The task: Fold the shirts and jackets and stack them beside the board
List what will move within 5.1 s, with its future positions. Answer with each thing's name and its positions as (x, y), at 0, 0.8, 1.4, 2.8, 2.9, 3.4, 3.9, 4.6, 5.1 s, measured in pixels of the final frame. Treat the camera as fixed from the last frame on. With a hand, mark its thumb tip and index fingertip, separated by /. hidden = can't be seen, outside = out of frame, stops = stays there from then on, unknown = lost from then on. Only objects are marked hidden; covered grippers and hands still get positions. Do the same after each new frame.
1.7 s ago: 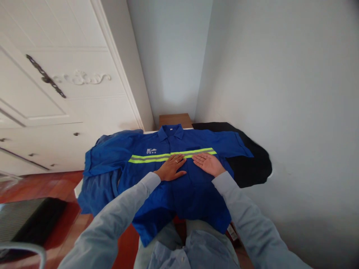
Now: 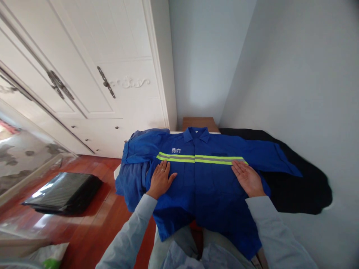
left hand: (176, 174)/(170, 163) (175, 171)/(171, 164) (181, 143)/(180, 139) (182, 139)/(176, 135) stops
right hand: (240, 165)/(242, 163) (225, 164)/(229, 159) (183, 145)/(180, 138) (208, 141)/(208, 136) (209, 141)/(209, 136) (234, 144)/(233, 139) (265, 146)/(265, 143) (244, 156)/(241, 147) (283, 166)/(286, 163)

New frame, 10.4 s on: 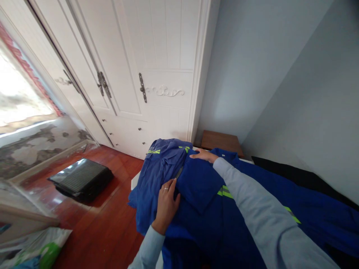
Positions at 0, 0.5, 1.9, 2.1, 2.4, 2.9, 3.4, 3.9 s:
bright blue short-sleeved work shirt: (230, 213) (228, 217) (221, 210) (220, 210) (217, 207) (222, 213) (223, 215) (224, 217)
left hand: (176, 191)/(178, 180) (175, 191)/(181, 183) (219, 177)/(220, 167) (239, 196)/(235, 181) unknown

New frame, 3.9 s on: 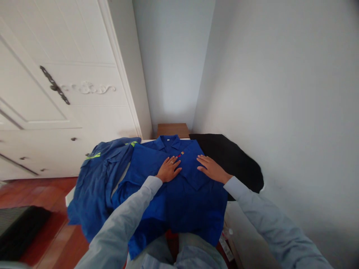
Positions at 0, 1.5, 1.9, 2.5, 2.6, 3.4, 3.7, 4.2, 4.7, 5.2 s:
right hand: (197, 168)/(194, 160) (166, 144)/(165, 140) (171, 140)/(173, 133) (171, 136)/(171, 137) (171, 136)/(171, 137) (160, 140)/(158, 141) (163, 137)/(161, 135) (168, 142)/(169, 139) (160, 147)/(159, 142) (167, 150)/(166, 144)

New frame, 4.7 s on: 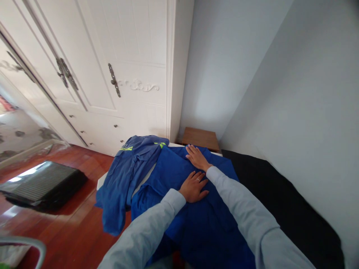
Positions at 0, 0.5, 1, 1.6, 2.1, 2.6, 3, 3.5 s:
bright blue short-sleeved work shirt: (188, 203) (189, 206) (189, 204) (190, 208) (192, 216) (191, 212) stops
left hand: (209, 193)/(209, 181) (209, 192)/(209, 180) (209, 192)/(209, 180) (210, 193)/(209, 180) (185, 206)/(185, 192) (146, 223)/(142, 218) (131, 219)/(124, 227) unknown
right hand: (187, 155)/(187, 149) (194, 161)/(194, 154) (205, 168)/(207, 162) (205, 233)/(209, 209) (243, 264)/(249, 242) (257, 268)/(253, 260) outside (269, 262)/(267, 264)

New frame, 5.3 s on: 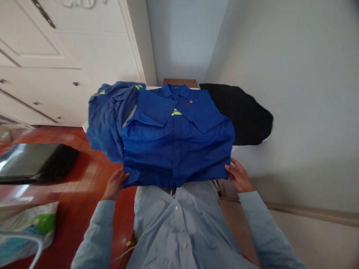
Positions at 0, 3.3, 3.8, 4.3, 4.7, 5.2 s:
bright blue short-sleeved work shirt: (177, 138) (177, 145) (173, 100) (178, 111) (177, 110) (178, 113)
left hand: (131, 174)/(128, 169) (44, 166)/(16, 159) (62, 77)/(51, 79) (131, 77)/(130, 80) (135, 82)/(133, 83) (135, 79)/(134, 81)

